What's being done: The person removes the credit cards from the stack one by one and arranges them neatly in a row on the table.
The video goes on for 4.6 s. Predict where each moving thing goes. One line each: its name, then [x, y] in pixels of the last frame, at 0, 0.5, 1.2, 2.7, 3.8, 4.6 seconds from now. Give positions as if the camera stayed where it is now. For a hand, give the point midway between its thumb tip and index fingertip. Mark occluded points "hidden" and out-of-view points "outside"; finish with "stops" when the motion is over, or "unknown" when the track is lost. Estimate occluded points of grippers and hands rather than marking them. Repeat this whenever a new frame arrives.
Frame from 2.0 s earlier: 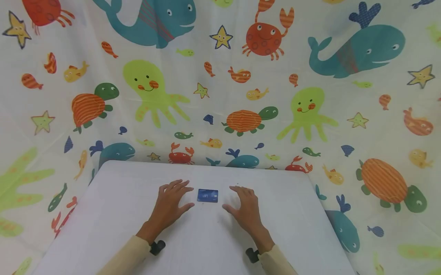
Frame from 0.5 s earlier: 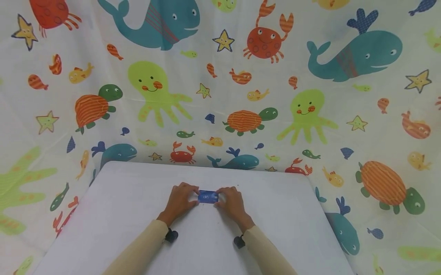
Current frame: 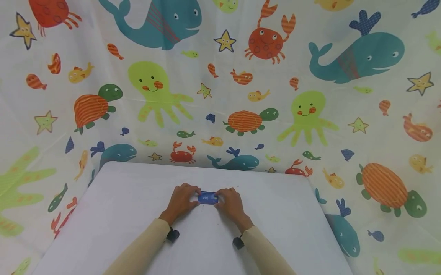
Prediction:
blue credit card: [208, 198] [208, 197] [208, 196] [193, 204] [179, 211] [170, 217]
left hand: [196, 199] [197, 199] [197, 198] [180, 207] [166, 214] [155, 219]
right hand: [211, 200] [211, 199] [211, 199] [196, 206] [183, 214] [174, 219]

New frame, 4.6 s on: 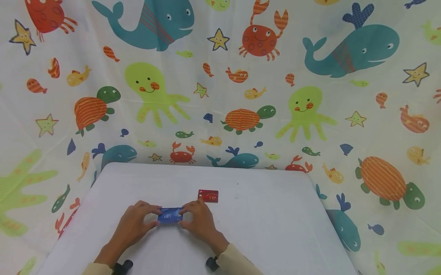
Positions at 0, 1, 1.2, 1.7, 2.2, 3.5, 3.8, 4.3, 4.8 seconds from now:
blue credit card: [170, 215] [158, 222] [156, 222] [150, 223] [144, 225] [134, 229] stops
left hand: [156, 219] [143, 226] [142, 226] [135, 227] [129, 229] [118, 234] [118, 234] [119, 233] [127, 224]
right hand: [174, 218] [162, 223] [159, 223] [153, 225] [148, 227] [136, 232] [136, 232] [137, 232] [144, 226]

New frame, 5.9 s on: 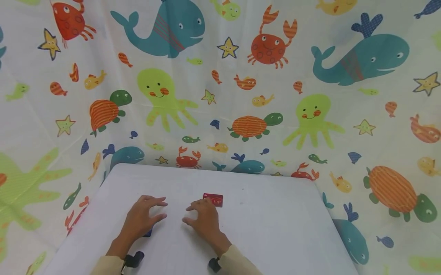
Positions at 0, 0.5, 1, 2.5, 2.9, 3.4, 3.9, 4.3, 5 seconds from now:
left hand: [162, 210] [170, 207] [176, 205] [195, 203] [197, 201] stops
right hand: [179, 213] [190, 211] [197, 208] [214, 204] stops

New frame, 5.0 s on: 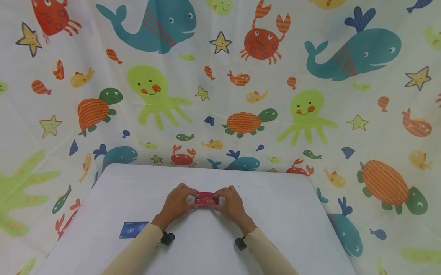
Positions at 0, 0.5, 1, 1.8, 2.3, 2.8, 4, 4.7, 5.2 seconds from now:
red VIP card: [206, 199] [202, 203] [195, 209] [184, 218] [177, 222] [172, 226] [171, 229] [176, 228] [176, 228]
left hand: [194, 202] [189, 205] [183, 212] [171, 221] [163, 226] [157, 230] [156, 231] [167, 220] [175, 214]
right hand: [208, 201] [204, 205] [198, 211] [187, 221] [179, 225] [173, 228] [171, 229] [181, 222] [188, 216]

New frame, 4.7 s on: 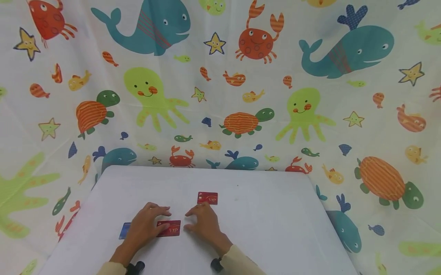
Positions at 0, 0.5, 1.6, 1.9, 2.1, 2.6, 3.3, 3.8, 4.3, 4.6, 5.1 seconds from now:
left hand: [166, 220] [174, 214] [190, 203] [193, 201] [193, 201] [196, 201] [196, 201] [196, 200] [196, 199] [195, 201] [195, 204]
right hand: [180, 222] [187, 216] [201, 206] [206, 203] [208, 201] [209, 201] [209, 200] [208, 200] [208, 199] [208, 201] [207, 203]

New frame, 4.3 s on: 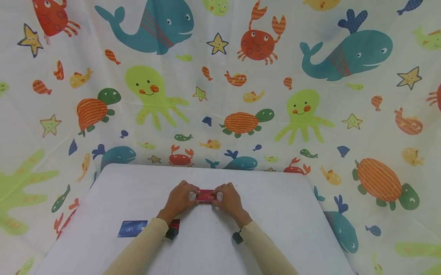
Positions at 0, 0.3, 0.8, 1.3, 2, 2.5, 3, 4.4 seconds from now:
red VIP card: [206, 196] [206, 197] [206, 200] [205, 202] [204, 209] [201, 213] [199, 218] [197, 224]
left hand: [195, 198] [195, 200] [194, 203] [193, 206] [192, 212] [189, 218] [187, 222] [186, 227]
right hand: [208, 198] [208, 200] [207, 203] [207, 205] [205, 211] [203, 216] [201, 220] [199, 225]

